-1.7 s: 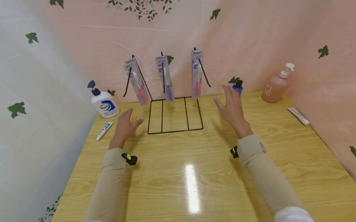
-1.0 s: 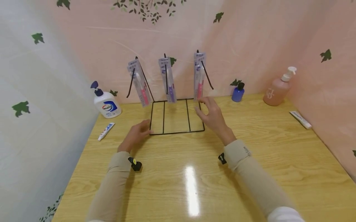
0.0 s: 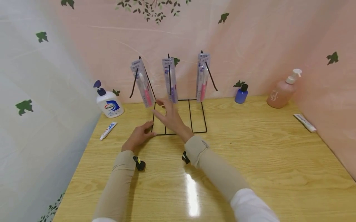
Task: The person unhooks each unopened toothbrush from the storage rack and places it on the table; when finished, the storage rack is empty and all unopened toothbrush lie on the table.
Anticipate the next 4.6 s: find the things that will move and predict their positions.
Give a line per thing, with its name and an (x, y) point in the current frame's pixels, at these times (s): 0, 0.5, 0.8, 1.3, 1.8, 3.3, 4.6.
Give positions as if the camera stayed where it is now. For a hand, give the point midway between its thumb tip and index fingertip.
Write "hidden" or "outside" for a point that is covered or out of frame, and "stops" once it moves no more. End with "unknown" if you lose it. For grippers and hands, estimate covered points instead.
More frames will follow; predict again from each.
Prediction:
packaged pink toothbrush: (143, 84) (143, 84) (142, 84) (142, 84) (142, 85) (144, 91) (146, 103)
right hand: (155, 105) (148, 97) (148, 90) (147, 85) (147, 83) (147, 87) (148, 97)

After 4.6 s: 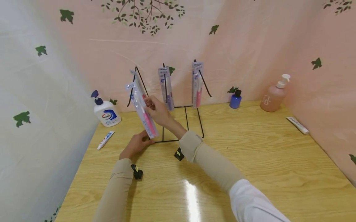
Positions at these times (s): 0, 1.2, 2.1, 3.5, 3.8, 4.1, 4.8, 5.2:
packaged pink toothbrush: (143, 110) (148, 120) (147, 124) (186, 127) (197, 126) (206, 125) (219, 125) (220, 125)
right hand: (144, 105) (148, 113) (147, 117) (184, 120) (194, 118) (204, 116) (217, 115) (219, 115)

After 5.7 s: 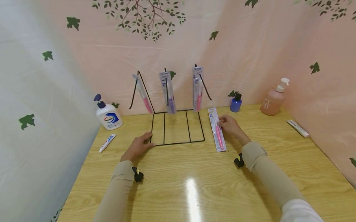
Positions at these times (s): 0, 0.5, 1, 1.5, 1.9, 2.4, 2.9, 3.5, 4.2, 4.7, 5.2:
right hand: (219, 121) (219, 124) (221, 125) (212, 118) (192, 117) (170, 113) (156, 107) (147, 100) (145, 94) stops

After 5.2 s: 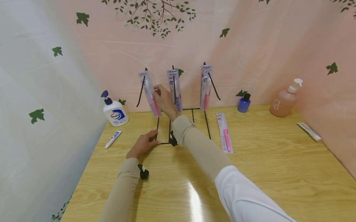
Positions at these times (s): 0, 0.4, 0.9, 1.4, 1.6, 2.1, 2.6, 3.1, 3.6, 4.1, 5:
packaged pink toothbrush: (150, 94) (151, 97) (151, 98) (152, 100) (152, 101) (151, 103) (154, 107) (155, 111) (155, 115) (155, 120) (158, 125)
right hand: (153, 90) (153, 91) (153, 91) (154, 93) (154, 94) (154, 97) (155, 101) (156, 104) (156, 108) (155, 114) (161, 121)

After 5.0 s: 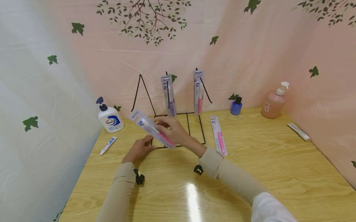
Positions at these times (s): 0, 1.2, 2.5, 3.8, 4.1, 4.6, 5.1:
packaged pink toothbrush: (153, 128) (194, 130) (229, 133) (225, 136) stops
right hand: (155, 124) (202, 123) (233, 124) (233, 125) (224, 121) (205, 116) (188, 110)

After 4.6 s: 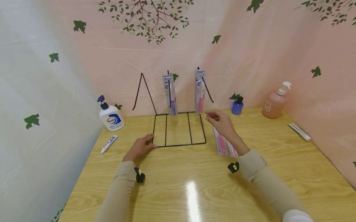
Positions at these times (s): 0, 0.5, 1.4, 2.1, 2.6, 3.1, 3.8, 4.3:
packaged purple toothbrush: (170, 96) (170, 96) (170, 96) (170, 96) (170, 99) (173, 103) (174, 106) (175, 110)
right hand: (206, 115) (190, 109) (177, 97) (174, 93) (174, 93) (176, 95) (176, 99) (178, 103)

